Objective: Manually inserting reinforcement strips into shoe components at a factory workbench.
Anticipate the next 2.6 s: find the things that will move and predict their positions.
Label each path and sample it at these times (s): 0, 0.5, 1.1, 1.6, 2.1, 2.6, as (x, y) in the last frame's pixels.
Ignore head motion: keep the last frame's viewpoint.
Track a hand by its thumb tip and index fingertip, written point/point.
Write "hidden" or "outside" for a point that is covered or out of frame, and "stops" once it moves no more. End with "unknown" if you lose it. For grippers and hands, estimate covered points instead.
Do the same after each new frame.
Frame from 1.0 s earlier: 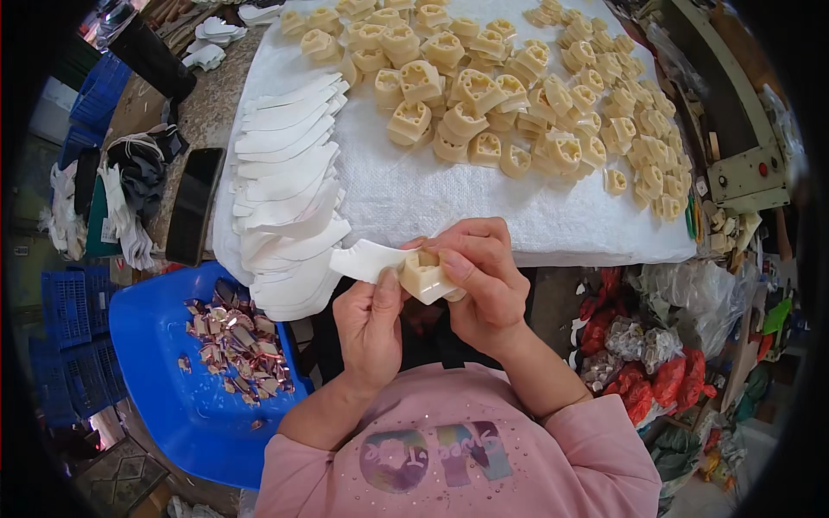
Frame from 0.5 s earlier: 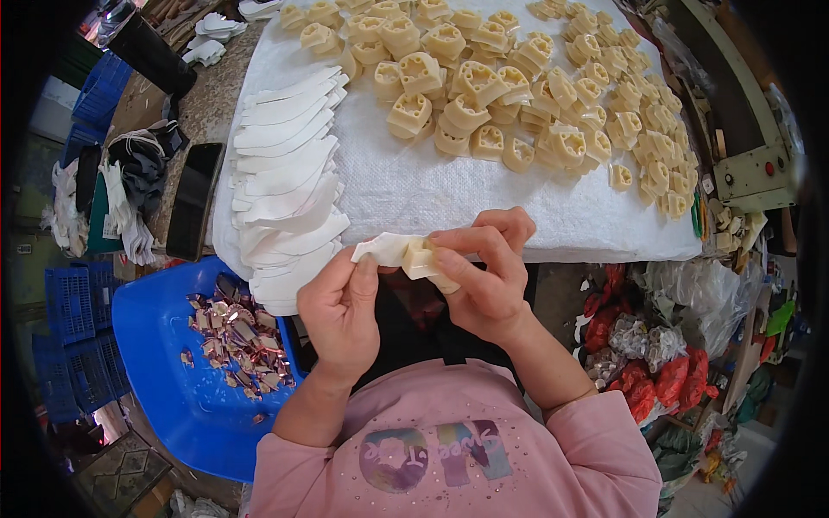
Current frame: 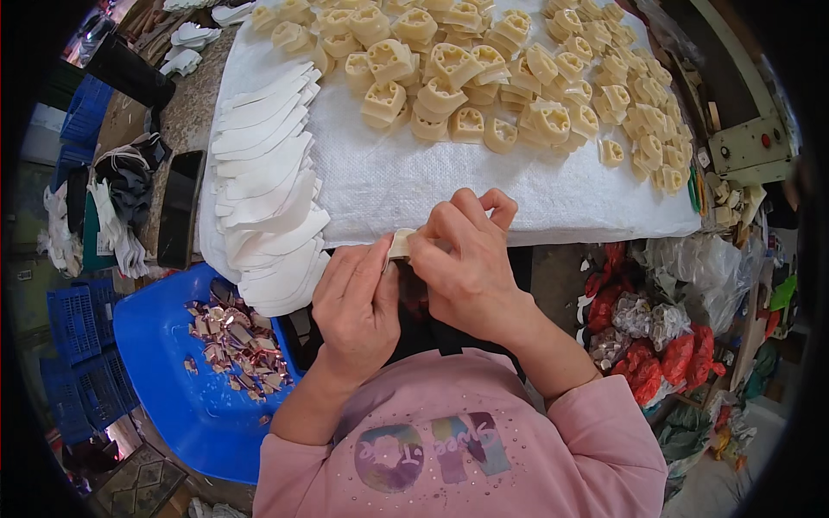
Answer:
beige plastic shoe heel block: (404, 242) (423, 264) (376, 249) (421, 282) (417, 263) (423, 290)
white curved strip: (395, 250) (410, 260) (385, 262) (425, 295) (422, 270) hidden
left hand: (388, 261)/(394, 239) (410, 268)/(403, 257) (378, 270)/(375, 269) (404, 297)/(405, 295) (408, 282)/(414, 281) (414, 291)/(412, 299)
right hand: (429, 261)/(423, 259) (431, 275)/(426, 267) (411, 288)/(406, 265) (470, 255)/(445, 241) (442, 271)/(419, 251) (430, 286)/(417, 254)

